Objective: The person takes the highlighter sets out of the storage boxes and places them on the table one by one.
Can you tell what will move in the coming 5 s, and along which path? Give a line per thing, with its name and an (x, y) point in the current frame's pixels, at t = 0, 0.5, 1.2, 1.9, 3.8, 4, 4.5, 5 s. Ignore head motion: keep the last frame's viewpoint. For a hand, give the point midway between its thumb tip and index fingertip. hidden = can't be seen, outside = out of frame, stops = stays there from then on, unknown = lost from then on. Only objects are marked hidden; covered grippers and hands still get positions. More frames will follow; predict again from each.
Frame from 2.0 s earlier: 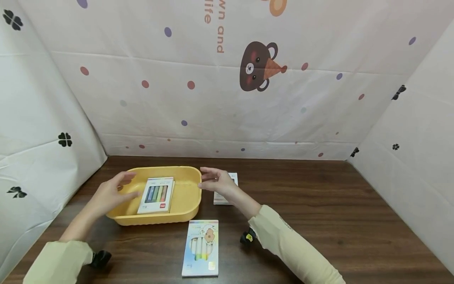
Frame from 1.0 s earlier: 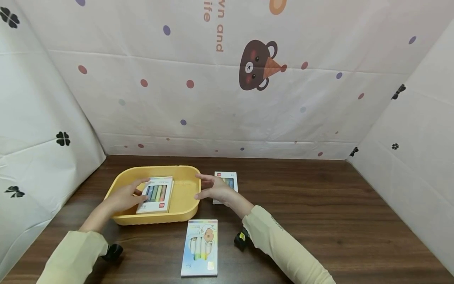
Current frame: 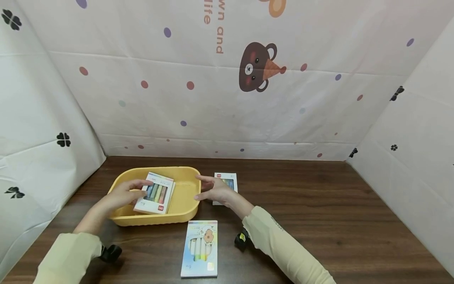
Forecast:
white box of pastel highlighters: (154, 193) (155, 193) (151, 188) (142, 203) (138, 259) (138, 259) (141, 258) (143, 256)
left hand: (149, 190) (148, 193) (141, 187) (129, 204) (124, 265) (124, 265) (125, 262) (130, 262)

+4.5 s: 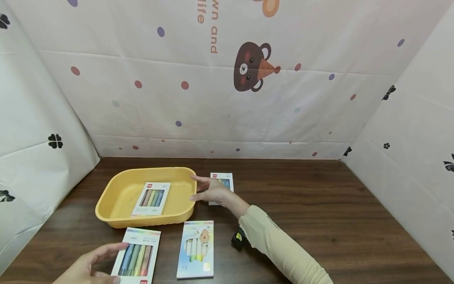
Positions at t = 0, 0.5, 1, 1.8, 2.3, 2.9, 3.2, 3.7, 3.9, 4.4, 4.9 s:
left hand: (120, 264) (125, 265) (123, 265) (111, 247) (107, 233) (99, 213) (98, 203) (101, 195) (104, 192) (110, 191) (111, 193)
right hand: (190, 189) (190, 189) (191, 189) (190, 188) (190, 188) (192, 180) (185, 178) (170, 184) (166, 187) (160, 191) (156, 195)

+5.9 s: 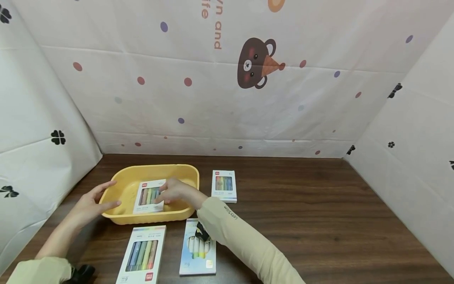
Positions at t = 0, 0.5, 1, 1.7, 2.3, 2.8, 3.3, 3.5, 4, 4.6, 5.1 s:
white box of pastel highlighters: (150, 196) (140, 198) (135, 197) (132, 195) (138, 193) (142, 191) (151, 182) (157, 180) (173, 173) (196, 171) (216, 169)
right hand: (155, 198) (144, 205) (137, 205) (133, 197) (136, 197) (144, 193) (157, 183) (164, 182) (183, 175) (206, 174) (227, 173)

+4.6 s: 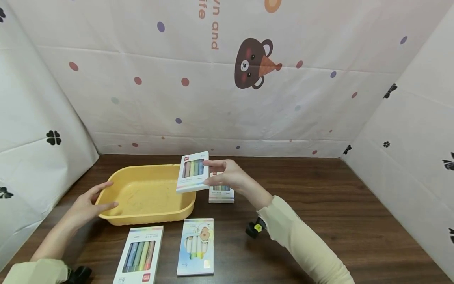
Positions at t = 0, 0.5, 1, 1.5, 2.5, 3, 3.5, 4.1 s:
white box of pastel highlighters: (193, 171) (213, 169) (232, 172) (246, 177) (263, 197) (264, 204) (262, 208) hidden
right hand: (204, 174) (224, 173) (244, 176) (259, 182) (276, 202) (277, 210) (275, 215) unknown

